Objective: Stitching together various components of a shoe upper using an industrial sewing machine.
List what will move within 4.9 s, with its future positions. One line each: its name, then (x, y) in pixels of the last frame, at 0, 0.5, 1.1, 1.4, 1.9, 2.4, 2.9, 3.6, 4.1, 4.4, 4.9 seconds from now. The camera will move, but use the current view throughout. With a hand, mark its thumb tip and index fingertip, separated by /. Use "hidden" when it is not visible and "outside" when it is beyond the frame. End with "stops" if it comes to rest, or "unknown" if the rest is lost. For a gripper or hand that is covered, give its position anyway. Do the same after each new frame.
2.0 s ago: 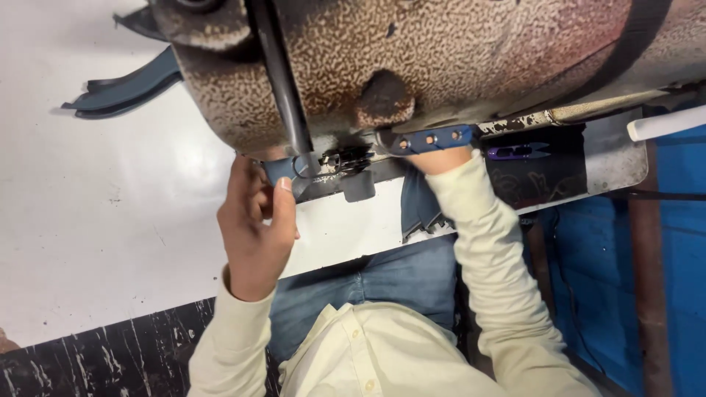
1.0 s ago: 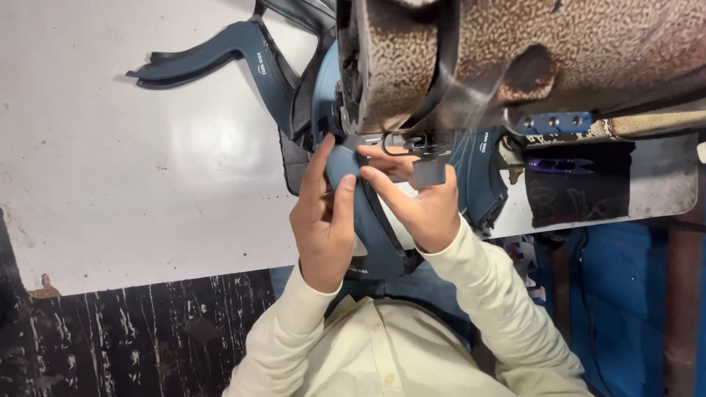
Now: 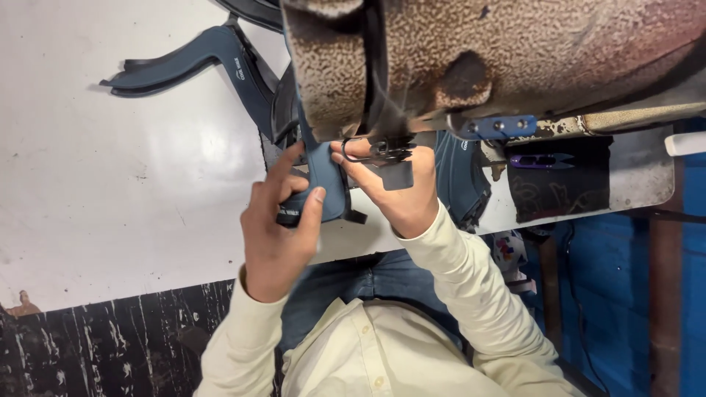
blue curved shoe upper panel: (324, 182) (315, 158) (247, 73) (255, 103) (259, 104) (275, 99) (287, 113) (321, 171) (318, 169) (307, 151) (298, 123)
left hand: (318, 194)/(296, 148) (309, 141)/(291, 87) (314, 135)/(301, 86) (315, 138)/(314, 110) (310, 131)/(310, 108) (311, 146)/(315, 107) (316, 142)/(309, 131) (326, 189)/(299, 154) (327, 211)/(293, 162) (311, 177)/(290, 120) (278, 137)/(277, 111)
right hand: (346, 165)/(347, 151) (345, 157)/(344, 147) (368, 158)/(363, 144) (476, 153)/(481, 141) (673, 181)/(686, 162) (671, 191)/(691, 174) (410, 209)/(414, 187) (340, 168)/(335, 152) (348, 170)/(342, 153) (349, 168)/(342, 154) (411, 183)/(415, 163)

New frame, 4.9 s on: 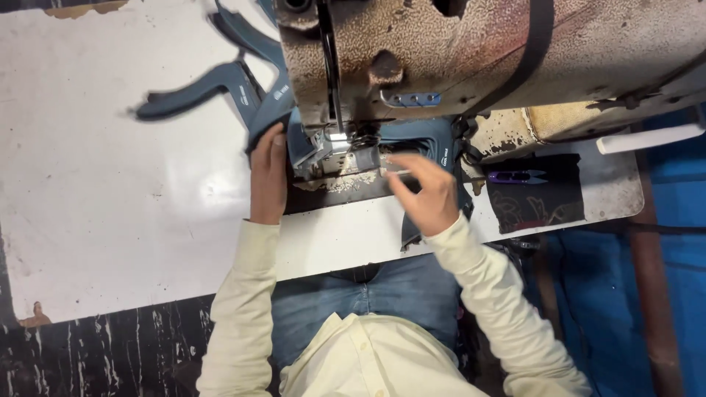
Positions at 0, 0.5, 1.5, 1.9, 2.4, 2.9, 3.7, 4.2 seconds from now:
blue curved shoe upper panel: (298, 138) (281, 140) stops
blue curved shoe upper panel: hidden hidden hidden (428, 192) (348, 246) (351, 214) (340, 198) (332, 180)
stack of blue shoe panels: (439, 149) (433, 183) (423, 215) (418, 179) stops
left hand: (281, 144)/(281, 127) (327, 234)/(308, 214) (422, 277)/(396, 235) (345, 270)/(335, 247) (348, 243)/(327, 214) (335, 195)/(317, 162) (343, 223)/(318, 185) (324, 184)/(310, 147)
right hand: (388, 177)/(390, 159) (415, 156)/(412, 124) (394, 178)/(400, 139) (424, 205)/(440, 183) (364, 268)/(373, 241) (348, 182)/(345, 166) (348, 175)/(346, 161) (349, 172)/(347, 159)

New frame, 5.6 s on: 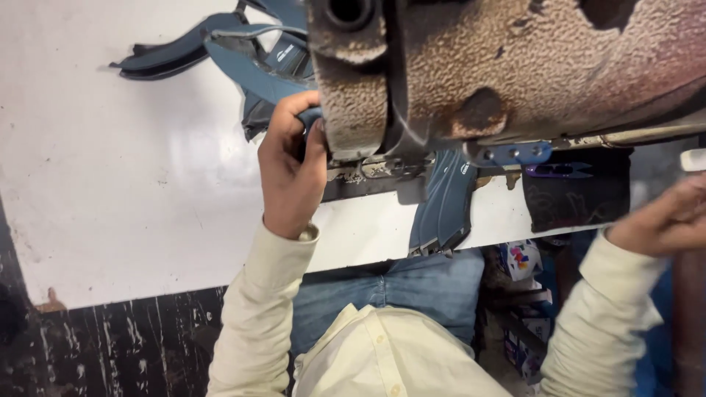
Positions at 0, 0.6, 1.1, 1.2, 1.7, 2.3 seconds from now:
blue curved shoe upper panel: (281, 90) (295, 76) (304, 78) (298, 82) (344, 186) (344, 178)
left hand: (324, 124)/(324, 102) (330, 147)/(336, 112) (330, 126)/(332, 102) (331, 128)/(329, 117) (334, 157)/(326, 128) (356, 211)/(314, 165)
right hand: (699, 186)/(701, 170) (696, 178)/(704, 162) (625, 210)/(691, 184) (545, 226)/(598, 179) (363, 166)/(362, 148) (359, 161)/(360, 144)

